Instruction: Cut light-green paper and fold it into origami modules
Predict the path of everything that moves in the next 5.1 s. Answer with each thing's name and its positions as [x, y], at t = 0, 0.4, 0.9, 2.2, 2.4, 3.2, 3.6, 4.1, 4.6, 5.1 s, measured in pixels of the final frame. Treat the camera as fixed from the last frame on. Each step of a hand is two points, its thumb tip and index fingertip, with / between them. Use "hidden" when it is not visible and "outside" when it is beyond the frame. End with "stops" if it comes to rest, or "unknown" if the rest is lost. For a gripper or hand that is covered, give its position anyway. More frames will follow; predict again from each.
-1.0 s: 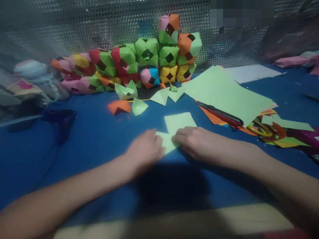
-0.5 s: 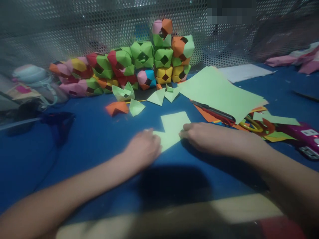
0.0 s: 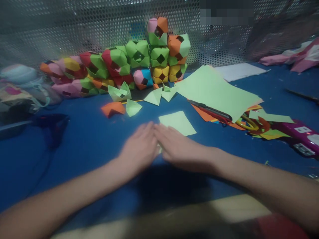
light-green folded paper triangle: [159, 148] [159, 144] [164, 140] [134, 119] stops
light-green paper square: [178, 124] [178, 124] [178, 124] [171, 135] [171, 134] [173, 138] [168, 139] stops
left hand: [159, 145]/[158, 134] [155, 148]/[154, 138] [159, 153]/[155, 140] [153, 128]/[156, 126] [153, 128]/[155, 126] [156, 132]/[158, 127] [152, 131]/[157, 130] [149, 132]/[155, 134] stops
right hand: [163, 150]/[154, 134] [160, 160]/[156, 136] [183, 154]/[175, 132] [182, 112]/[181, 108] [177, 118]/[176, 113] [177, 128]/[174, 131] [174, 142]/[171, 146] [176, 147]/[172, 149] [178, 150]/[173, 150] [178, 150]/[176, 151]

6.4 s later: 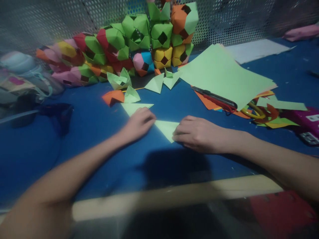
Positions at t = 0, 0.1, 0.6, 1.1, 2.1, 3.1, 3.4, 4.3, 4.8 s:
light-green paper square: [169, 129] [169, 129] [169, 129] [170, 129] [175, 130] [170, 131] [171, 130] [165, 113] [171, 113]
left hand: [154, 120]/[155, 123] [154, 119]/[154, 123] [150, 117]/[154, 117] [169, 134]/[164, 135] [167, 134]/[162, 134] [164, 135]/[164, 128] [163, 133]/[161, 127] [154, 118]/[153, 122] [162, 115]/[160, 112]
right hand: [179, 140]/[177, 143] [179, 140]/[177, 143] [180, 142]/[176, 143] [176, 139]/[175, 139] [200, 131]/[207, 136] [168, 152]/[168, 123] [171, 152]/[175, 122] [183, 108]/[181, 92] [185, 117]/[174, 112]

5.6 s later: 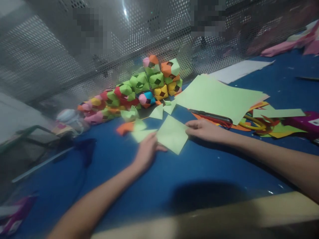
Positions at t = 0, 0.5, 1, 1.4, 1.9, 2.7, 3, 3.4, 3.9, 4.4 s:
light-green paper square: [173, 134] [173, 137] [172, 139] [171, 139] [173, 144] stops
left hand: [159, 137]/[163, 134] [159, 138]/[163, 136] [158, 141]/[158, 141] [159, 141]/[158, 142] [159, 144]/[160, 146] [158, 146]/[160, 147] [158, 146]/[160, 147] [157, 146]/[160, 146] stops
right hand: [187, 132]/[185, 135] [177, 130]/[180, 132] [178, 133]/[178, 135] [178, 132]/[176, 132] [179, 138]/[176, 138] [181, 146]/[187, 149] [182, 145]/[187, 147] [183, 146]/[188, 149] [184, 148]/[189, 150] [180, 150]/[188, 150]

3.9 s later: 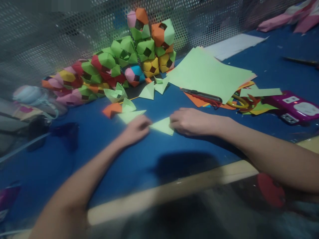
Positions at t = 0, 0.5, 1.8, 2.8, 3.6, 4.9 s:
left hand: [148, 127]/[151, 127] [147, 127]/[150, 126] [149, 124]/[150, 125] [174, 143]/[170, 134] [173, 142]/[169, 134] [152, 127]/[152, 128]
right hand: [174, 128]/[179, 130] [171, 130]/[178, 130] [171, 131]/[177, 130] [179, 120]/[177, 126] [187, 109]/[178, 113] [182, 111]/[174, 114]

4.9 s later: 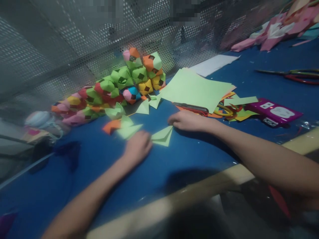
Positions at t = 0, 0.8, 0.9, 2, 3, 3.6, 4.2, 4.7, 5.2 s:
light-green paper square: [163, 136] [156, 128] [158, 133] [161, 140] [162, 143] [162, 138] [162, 141] [163, 140] [151, 123]
left hand: [150, 140]/[149, 141] [149, 133]/[147, 127] [149, 132]/[145, 125] [152, 140]/[152, 128] [148, 144]/[156, 135] [148, 141]/[155, 134] [148, 142]/[155, 137] [149, 142]/[156, 138] [145, 136]/[144, 128]
right hand: [175, 123]/[169, 127] [169, 129]/[164, 131] [169, 131]/[165, 133] [165, 135]/[155, 132] [169, 135]/[163, 138] [171, 126]/[168, 129] [165, 135]/[154, 135] [170, 131]/[165, 134] [162, 117]/[163, 115]

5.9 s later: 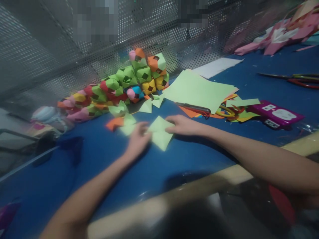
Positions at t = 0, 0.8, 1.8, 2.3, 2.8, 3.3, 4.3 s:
right hand: [168, 130]/[164, 128] [168, 133]/[157, 127] [172, 128]/[164, 128] [169, 126]/[163, 114] [166, 130]/[158, 117] [165, 135]/[157, 121] [170, 131]/[160, 123]

